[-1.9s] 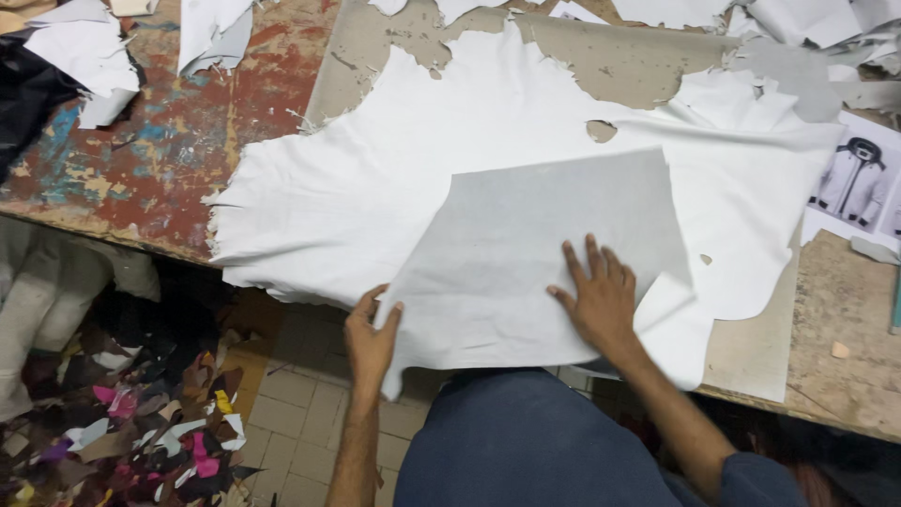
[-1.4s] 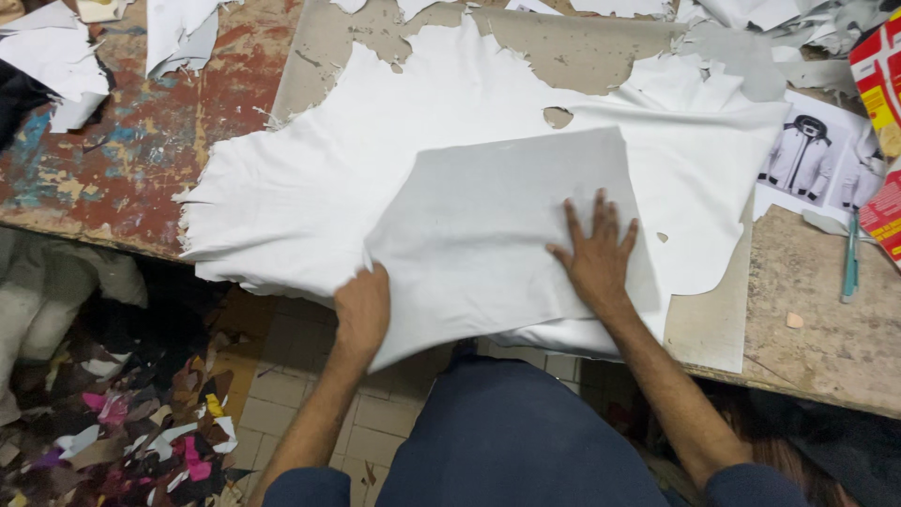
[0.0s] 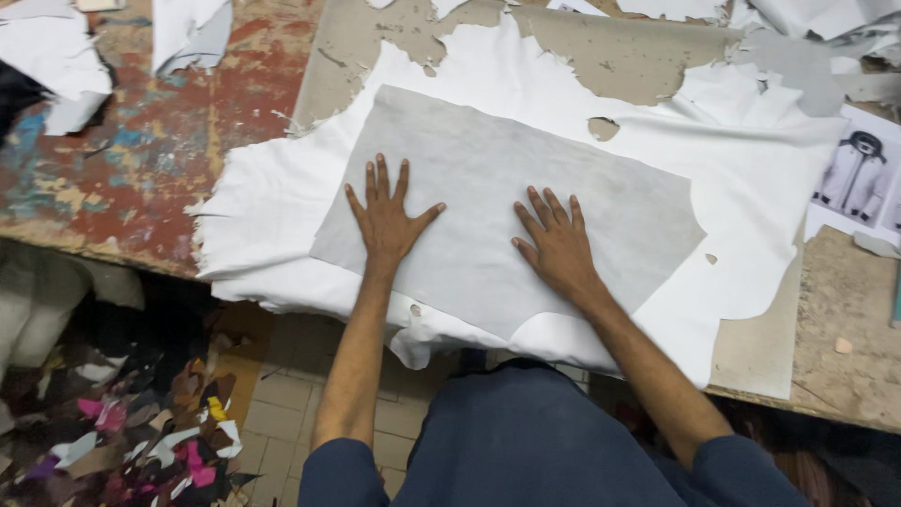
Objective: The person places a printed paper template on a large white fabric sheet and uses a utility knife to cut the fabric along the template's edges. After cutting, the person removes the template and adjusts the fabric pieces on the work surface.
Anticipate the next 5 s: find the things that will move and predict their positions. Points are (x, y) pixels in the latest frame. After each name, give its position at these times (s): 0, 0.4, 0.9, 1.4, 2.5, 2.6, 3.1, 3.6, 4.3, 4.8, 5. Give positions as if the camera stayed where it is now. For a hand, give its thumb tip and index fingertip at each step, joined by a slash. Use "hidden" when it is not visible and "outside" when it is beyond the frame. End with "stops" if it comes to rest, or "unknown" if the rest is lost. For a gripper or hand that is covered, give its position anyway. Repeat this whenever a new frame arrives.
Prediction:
grey pattern template piece: (500, 211) (497, 209) (509, 213) (504, 201) (502, 202) (503, 202) (503, 205) (509, 199) (522, 193) (532, 192) (530, 185)
left hand: (442, 207)/(402, 158) (441, 201)/(401, 150) (440, 197)/(403, 149) (442, 191)/(402, 147) (416, 192)/(370, 143) (415, 192)/(370, 144) (411, 191)/(367, 146) (340, 234)/(304, 216) (369, 123)/(382, 117) (363, 112)/(366, 113) (342, 136)/(355, 139)
right hand: (516, 244)/(520, 204) (607, 315)/(632, 279) (629, 309)/(653, 276) (618, 304)/(642, 272) (622, 304)/(647, 269) (622, 304)/(648, 269) (622, 305)/(649, 270) (622, 297)/(620, 271) (574, 278)/(528, 215) (571, 258)/(532, 215) (590, 253)/(586, 240)

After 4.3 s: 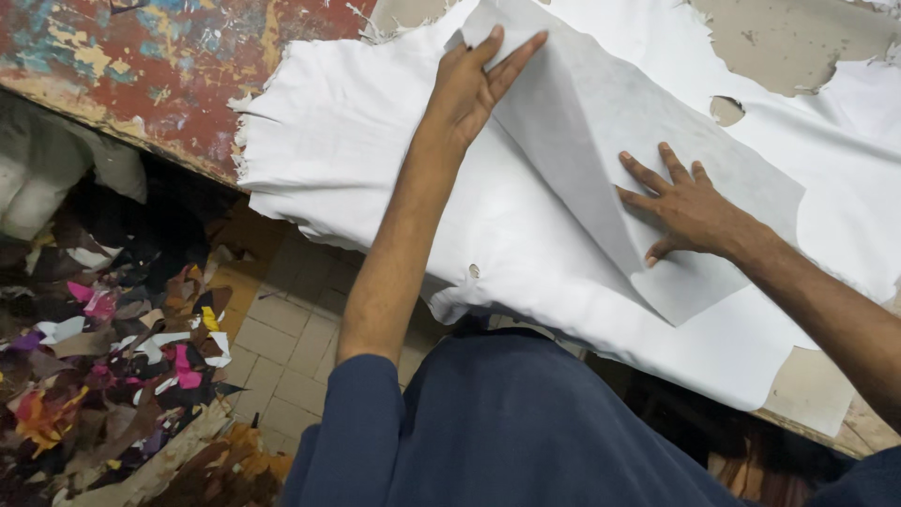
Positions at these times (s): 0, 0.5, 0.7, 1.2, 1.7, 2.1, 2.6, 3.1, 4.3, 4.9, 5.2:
grey pattern template piece: (633, 162) (642, 164) (644, 155) (599, 160) (587, 168) (600, 172) (602, 166) (604, 171) (594, 173) (593, 176) (605, 169)
left hand: (497, 37)/(504, 36) (491, 22)/(482, 26) (458, 46)/(466, 55) (403, 143)/(394, 136) (476, 139)/(461, 90) (552, 101)/(528, 31) (558, 85)/(534, 19) (560, 71)/(534, 5) (556, 67)/outside (556, 60)/outside (556, 74)/(549, 7)
right hand: (649, 266)/(617, 188) (651, 245)/(622, 190) (675, 245)/(673, 230) (655, 267)/(614, 178) (653, 247)/(679, 196) (691, 224)/(739, 191) (694, 224)/(742, 191) (698, 225)/(747, 194) (710, 223)/(757, 194) (707, 221)/(755, 190) (716, 236)/(755, 209)

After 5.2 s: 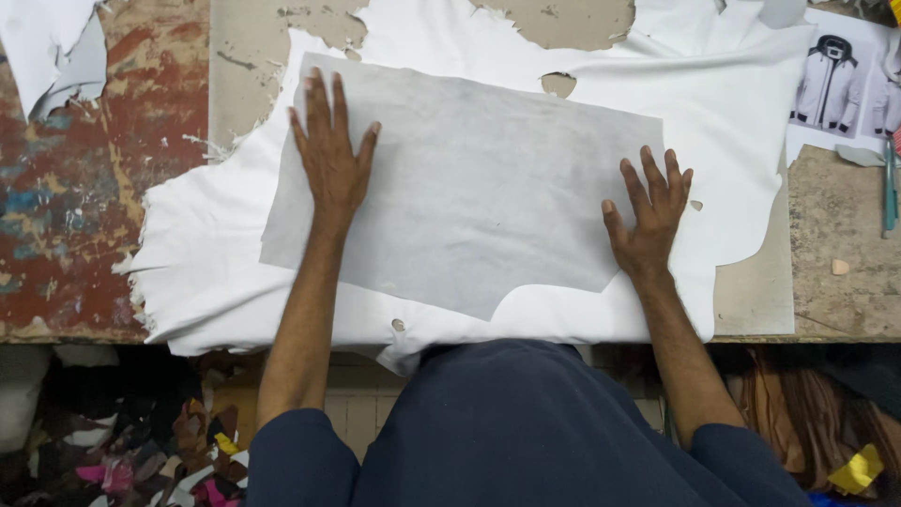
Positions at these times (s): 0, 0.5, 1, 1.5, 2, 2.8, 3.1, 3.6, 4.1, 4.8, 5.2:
grey pattern template piece: (469, 190) (478, 197) (474, 179) (478, 168) (477, 173) (479, 181) (480, 191) (481, 205) stops
left hand: (383, 130)/(343, 81) (422, 253)/(433, 241) (440, 246)/(417, 231) (420, 204)/(414, 196) (415, 203)/(411, 198) (424, 240)/(420, 234) (438, 276)/(432, 268) (450, 299)/(440, 284) (445, 303)/(407, 232) (426, 266)/(369, 216) (426, 172)/(382, 135)
right hand: (593, 205)/(612, 169) (504, 318)/(491, 308) (503, 231)/(501, 228) (638, 211)/(638, 176) (648, 200)/(640, 184) (654, 234)/(647, 225) (659, 260)/(637, 255) (623, 290)/(631, 256) (617, 297)/(627, 256) (614, 297)/(618, 248) (595, 235)/(599, 186)

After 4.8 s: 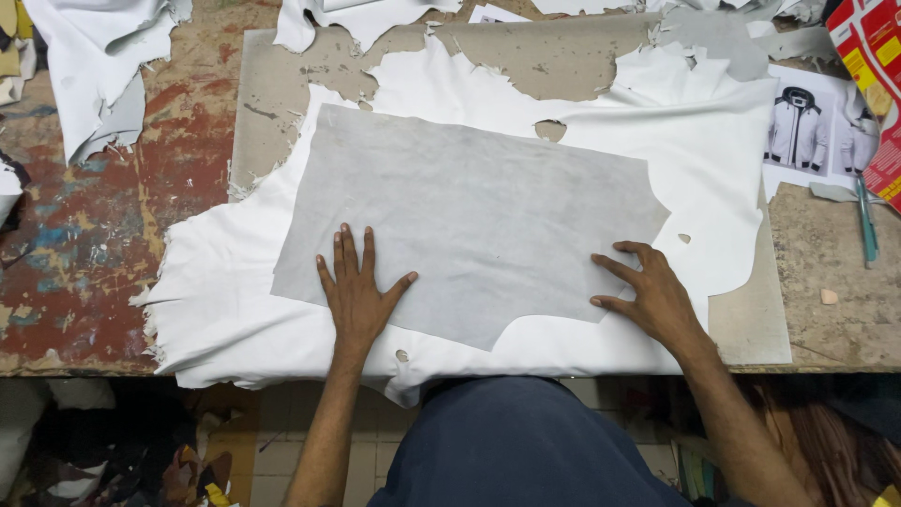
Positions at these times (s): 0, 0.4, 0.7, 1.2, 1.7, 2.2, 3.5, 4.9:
grey pattern template piece: (467, 225) (467, 225) (490, 212) (485, 206) (461, 229) (478, 229) stops
large white leather sheet: (486, 228) (486, 228) (486, 228) (486, 228) (486, 228) (486, 228) (553, 229) (538, 231)
left hand: (417, 278)/(365, 230) (419, 191)/(380, 157) (422, 149)/(372, 116) (405, 155)/(361, 106) (392, 162)/(349, 109) (429, 173)/(391, 126) (666, 79)/(656, 77) (717, 43)/(734, 36)
right hand: (594, 307)/(596, 262) (574, 248)/(575, 204) (556, 231)/(563, 184) (562, 230)/(571, 181) (598, 238)/(618, 188) (696, 235)/(722, 189) outside/(892, 103) outside

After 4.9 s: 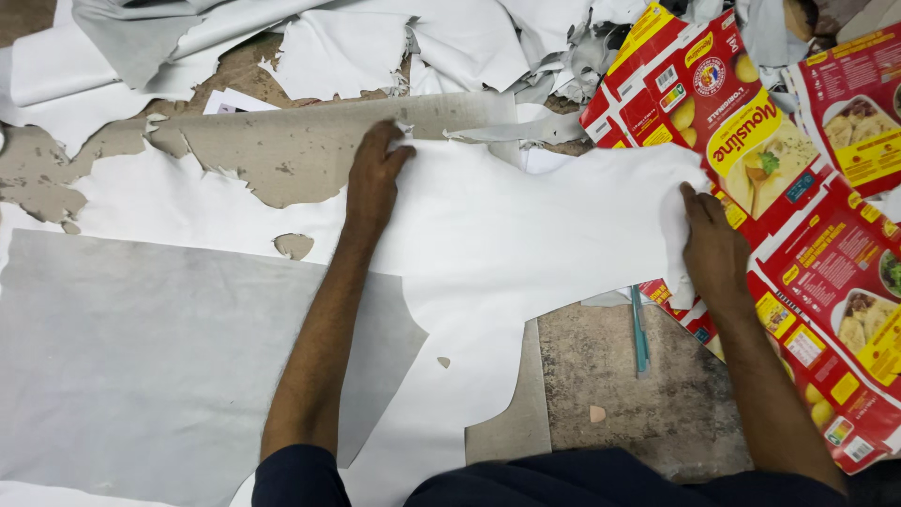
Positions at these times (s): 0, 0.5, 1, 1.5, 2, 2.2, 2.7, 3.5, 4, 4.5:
grey pattern template piece: (190, 359) (190, 359) (190, 359) (190, 359) (190, 359) (190, 359) (169, 364) (199, 410) (182, 361) (175, 367)
large white leather sheet: (282, 331) (285, 324) (275, 330) (279, 293) stops
left hand: (395, 153)/(405, 147) (397, 134)/(394, 124) (361, 130)/(374, 120) (332, 272)/(319, 242) outside outside (148, 437)/(59, 438) (154, 449)/(54, 424) (131, 388)/(32, 364) (128, 386)/(30, 361)
right hand: (701, 218)/(689, 186) (669, 231)/(687, 181) (667, 229)/(687, 179) (643, 274)/(650, 256) (433, 424)/(418, 417) (378, 450)/(353, 436) (340, 435)/(324, 429) outside (325, 485)/(301, 481) (309, 504)/(288, 493)

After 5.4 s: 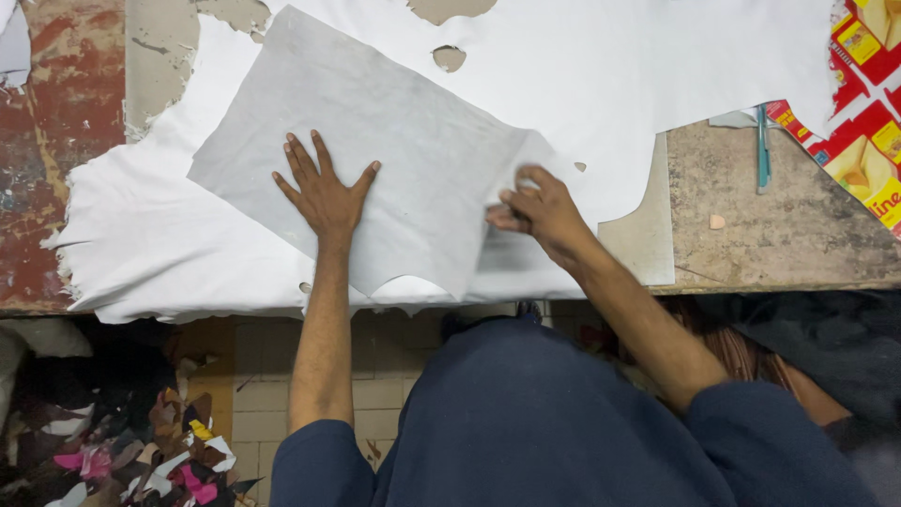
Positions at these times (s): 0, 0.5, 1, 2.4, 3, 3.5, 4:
grey pattern template piece: (377, 169) (348, 149) (383, 160) (395, 170) (385, 164) stops
right hand: (506, 189)/(510, 179) (402, 98)/(394, 82) (565, 219)/(557, 217) (571, 239)/(570, 230) (573, 239)/(573, 229) stops

